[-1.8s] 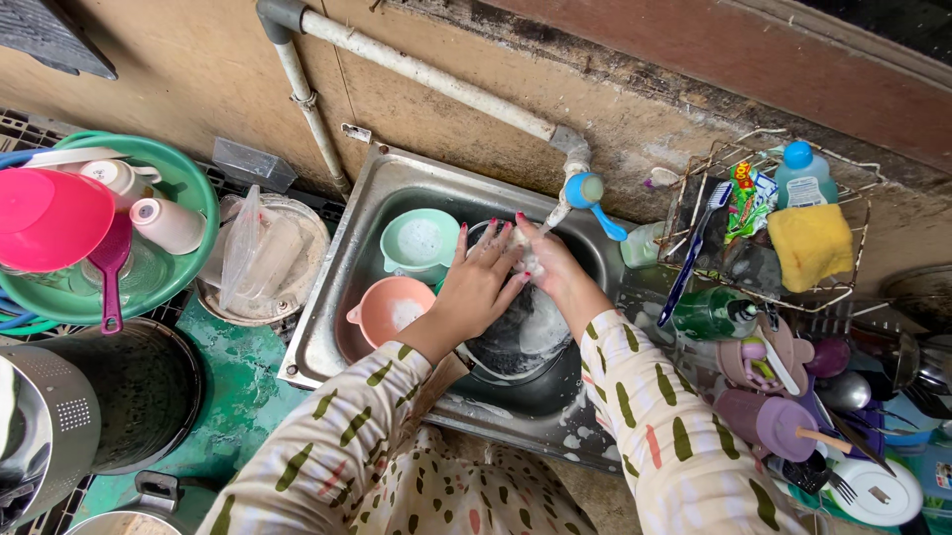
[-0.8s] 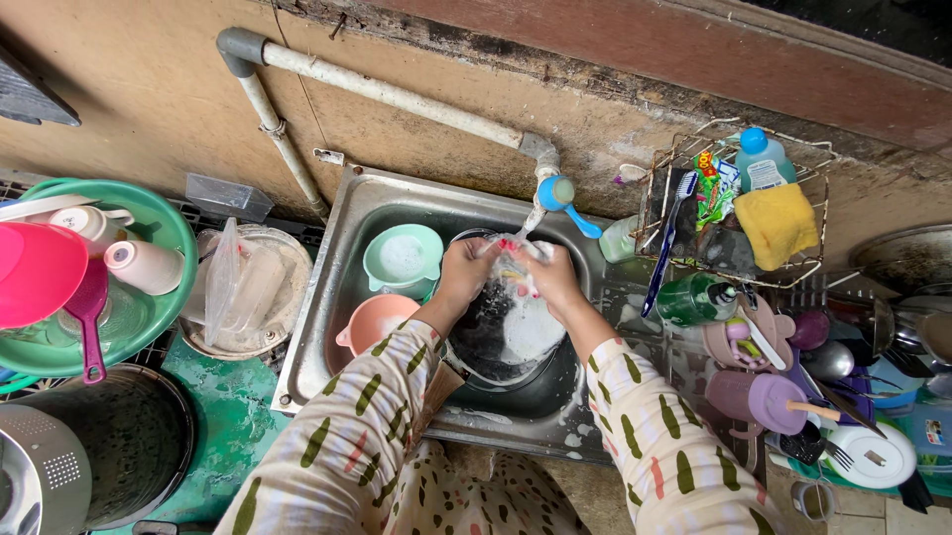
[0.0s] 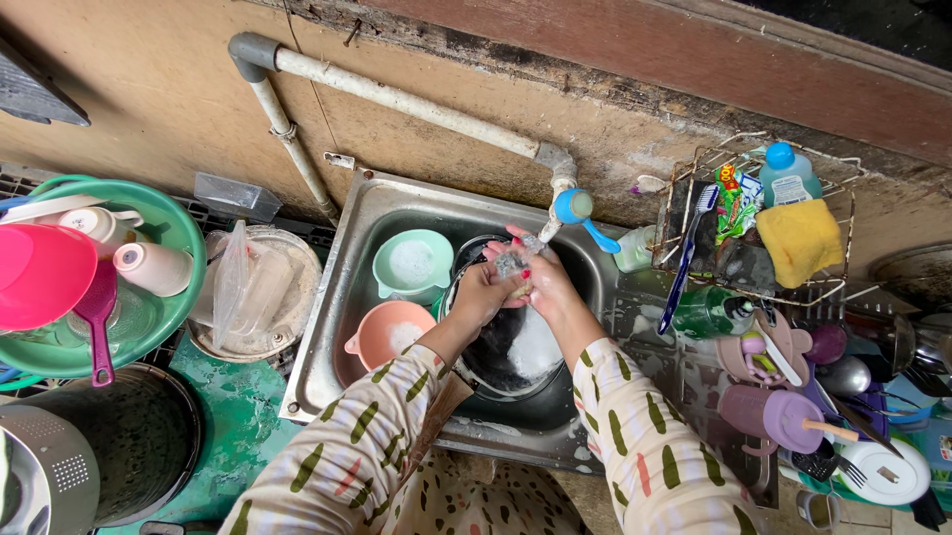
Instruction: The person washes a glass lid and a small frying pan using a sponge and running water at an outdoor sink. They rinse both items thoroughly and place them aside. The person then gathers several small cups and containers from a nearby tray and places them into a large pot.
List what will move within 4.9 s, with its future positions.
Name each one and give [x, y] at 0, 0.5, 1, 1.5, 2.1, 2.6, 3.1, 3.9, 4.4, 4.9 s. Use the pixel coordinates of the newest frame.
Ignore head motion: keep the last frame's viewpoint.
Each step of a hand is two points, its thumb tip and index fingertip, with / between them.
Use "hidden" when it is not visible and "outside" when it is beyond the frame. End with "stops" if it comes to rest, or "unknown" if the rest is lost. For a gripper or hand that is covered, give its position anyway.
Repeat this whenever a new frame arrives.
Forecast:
yellow sponge with grey scouring side: [510, 263] [516, 253] [509, 262] [517, 269] [510, 262] [541, 267] [528, 274] [525, 260] [528, 250] [513, 248]
left hand: [517, 273]/[519, 274] [508, 251]/[492, 224] [555, 290]/[550, 251] [507, 300]/[496, 261] [481, 295]/[481, 280] [523, 251]/[523, 233] [514, 238]/[512, 236] [432, 284]/[432, 280] [482, 246]/[483, 251] [448, 253]/[451, 258]
right hand: [522, 242]/[513, 233] [536, 233]/[506, 231] [557, 241]/[532, 237] [540, 249]/[512, 239] [514, 214]/[512, 243] [552, 239]/[523, 238] [549, 249]/[523, 249] [528, 217]/[525, 245] [558, 222]/[513, 231] [500, 239]/[505, 239]

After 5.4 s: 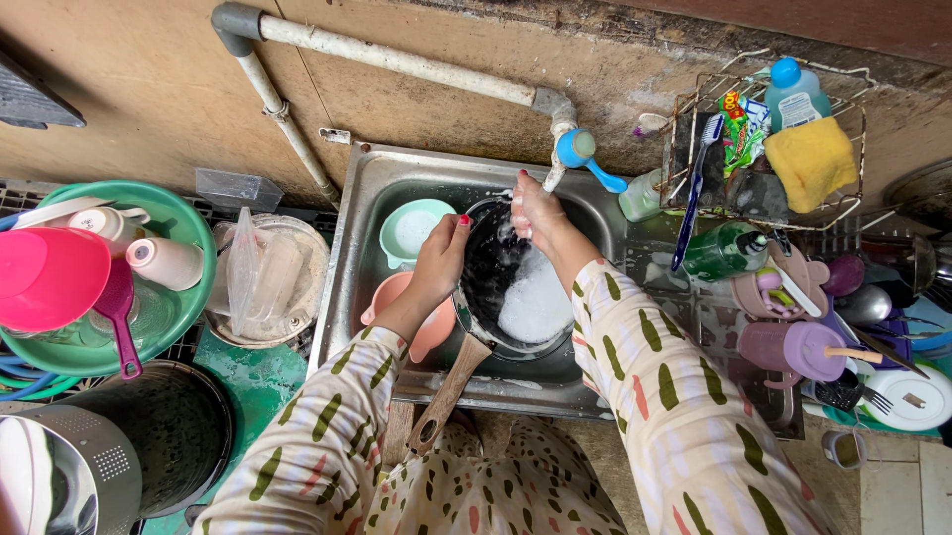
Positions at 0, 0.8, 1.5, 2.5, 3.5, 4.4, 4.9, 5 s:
yellow sponge with grey scouring side: [522, 213] [582, 263] [743, 145] [720, 170] [720, 170] [720, 170] hidden hidden
left hand: [464, 219]/[466, 227] [533, 211]/[530, 195] [497, 241]/[498, 240] [534, 180]/[541, 173] [567, 203]/[567, 188] [518, 211]/[528, 220] [433, 359]/[397, 317] [413, 396]/[365, 356]
right hand: [520, 171]/[522, 199] [571, 258]/[579, 237] [710, 199]/[726, 172] [542, 183]/[530, 172] [572, 192]/[553, 182] [532, 214]/[524, 218] [470, 278]/[452, 250] [484, 307]/[435, 253]

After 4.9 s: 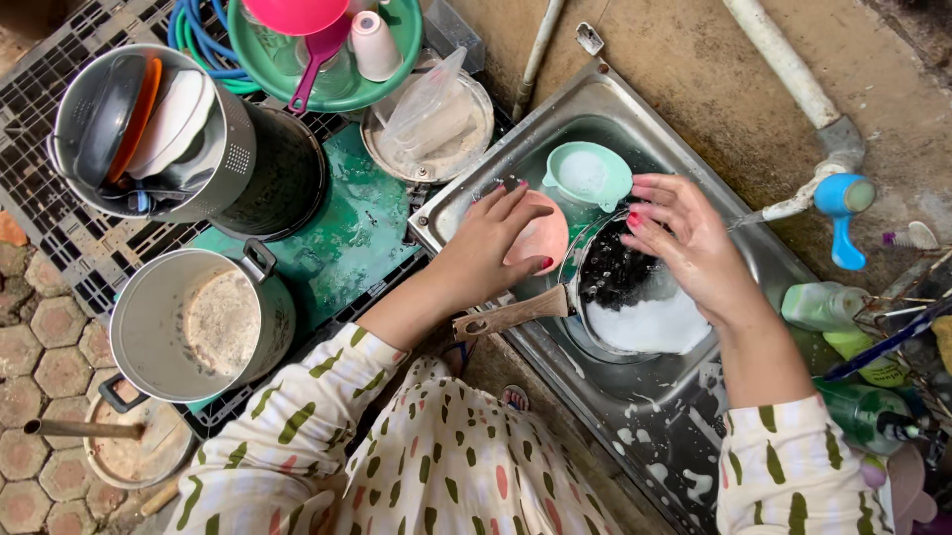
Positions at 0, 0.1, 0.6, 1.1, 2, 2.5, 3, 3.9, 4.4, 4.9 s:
large aluminium pot with black handles: [201, 324] [201, 324] [201, 324] [201, 324] [201, 324] [201, 324] [225, 319] [217, 318] [184, 325] outside
bright pink plastic water scoop: [295, 12] [295, 12] [295, 12] [295, 12] [295, 12] outside [320, 80] [328, 271] [268, 285] [9, 280]
left hand: [549, 265]/[551, 207] [527, 273]/[519, 210] [447, 381]/[409, 322] outside [194, 478]/[139, 460] [250, 393]/[234, 408] [146, 387]/[146, 402] [150, 369]/[151, 377] [83, 421]/[73, 423] outside
right hand: [640, 223]/[644, 189] [697, 233]/[699, 151] [559, 326]/[557, 267] [567, 344]/[575, 260] [326, 136]/[343, 90] outside unknown

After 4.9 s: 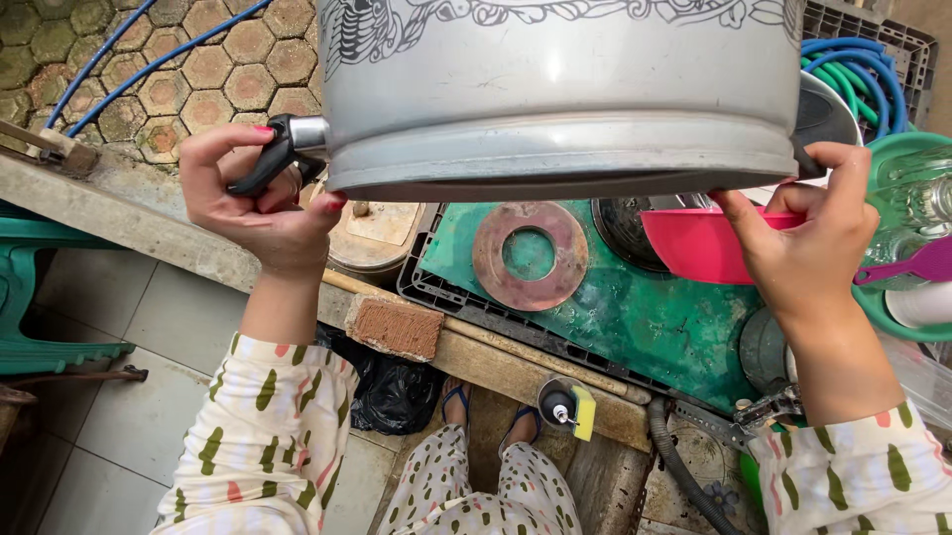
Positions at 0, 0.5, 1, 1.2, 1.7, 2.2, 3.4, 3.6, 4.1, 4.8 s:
large aluminium pot with black handles: [561, 89] [562, 28] [549, 65] [564, 83] [524, 134] [508, 247] outside outside outside outside
bright pink plastic water scoop: [711, 245] [910, 125] [863, 163] [876, 213] [684, 281] [667, 370] outside outside outside outside
left hand: [335, 193]/[259, 146] [261, 91]/[90, 95] [271, 109]/[139, 122] [267, 150]/[144, 162] [334, 148]/[250, 149] [384, 214]/[362, 201] outside outside outside outside
right hand: [720, 191]/[803, 165] [865, 59]/outside [823, 92]/[914, 91] [817, 139]/[881, 138] [678, 227]/[746, 198] [663, 306]/[679, 299] outside outside outside outside

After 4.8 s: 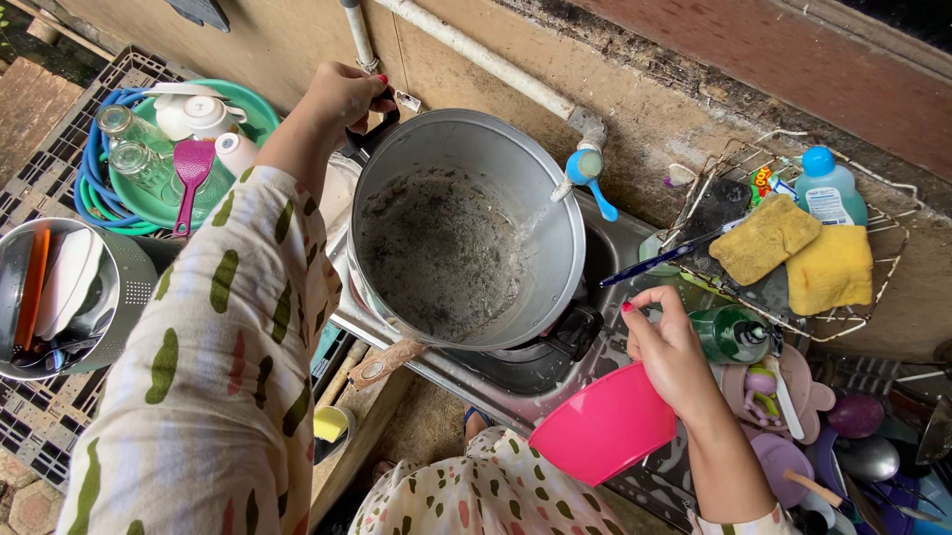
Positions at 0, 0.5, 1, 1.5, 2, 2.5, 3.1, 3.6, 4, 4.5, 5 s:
large aluminium pot with black handles: [466, 230] [465, 229] [470, 227] [471, 225] [471, 225] [470, 225] [471, 226] [470, 227] [467, 229] [456, 226] [280, 268]
bright pink plastic water scoop: [605, 425] [562, 387] [568, 370] [623, 366] [649, 321] [655, 313] [657, 321] [637, 343] [638, 404] [615, 416] [507, 389]
blue tap handle: [588, 175] [578, 175] [575, 175] [587, 170] [601, 162] [603, 161] [596, 167] [580, 181] [570, 175] stops
left hand: [384, 76]/[384, 90] [386, 76]/[388, 89] [389, 76]/[387, 92] [385, 79]/[385, 95] [382, 81]/[382, 97] [380, 84]/[381, 97] [385, 78]/[383, 96] [382, 81]/[381, 96] [373, 89]/[371, 106] [363, 84]/[351, 115] [153, 212]/[116, 185]
right hand: [626, 309]/[631, 290] [559, 270]/[563, 215] [557, 253]/[555, 198] [592, 251]/[592, 230] [618, 209]/[626, 192] [630, 206]/[637, 189] [631, 210]/[633, 198] [604, 231]/[606, 211] [594, 292]/[598, 290] [595, 304]/[593, 304] [474, 283]/[477, 275]

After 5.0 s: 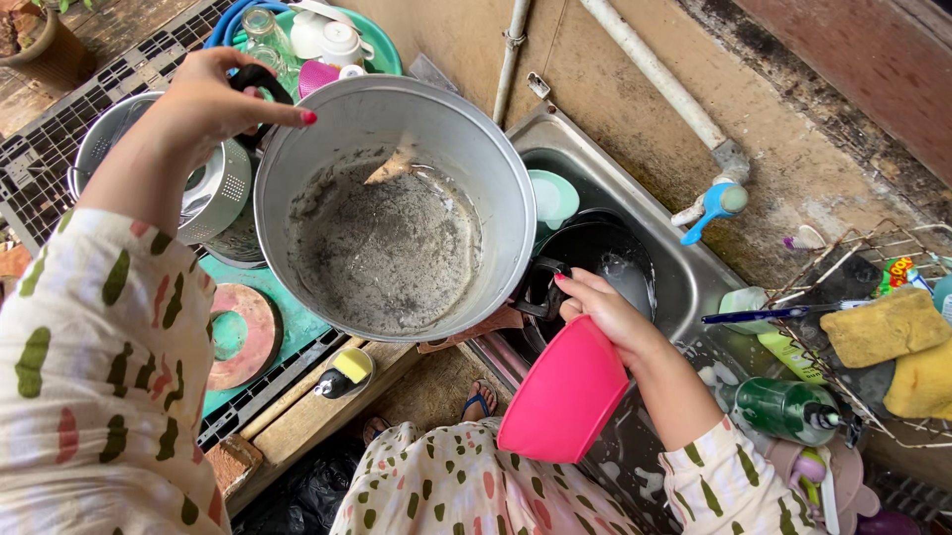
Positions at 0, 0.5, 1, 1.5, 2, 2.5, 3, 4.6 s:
large aluminium pot with black handles: [394, 208] [371, 239] [369, 242] [374, 243] [247, 294] [149, 364] [157, 390] [86, 443]
bright pink plastic water scoop: [565, 391] [559, 349] [648, 320] [592, 403] [413, 346] [324, 361] [314, 354] [222, 380]
left hand: [302, 119]/[275, 84] [263, 195]/[234, 168] [259, 199]/[232, 173] [257, 210]/[231, 197] [131, 314]/[98, 323] [10, 436]/outside [42, 476]/[8, 475] outside
right hand: [565, 280]/[568, 274] [568, 242]/[566, 243] [712, 236]/[701, 230] [588, 274]/[572, 277] [397, 248]/[400, 257] [278, 278]/[284, 282] [246, 266]/[267, 283] [148, 305]/[173, 322]

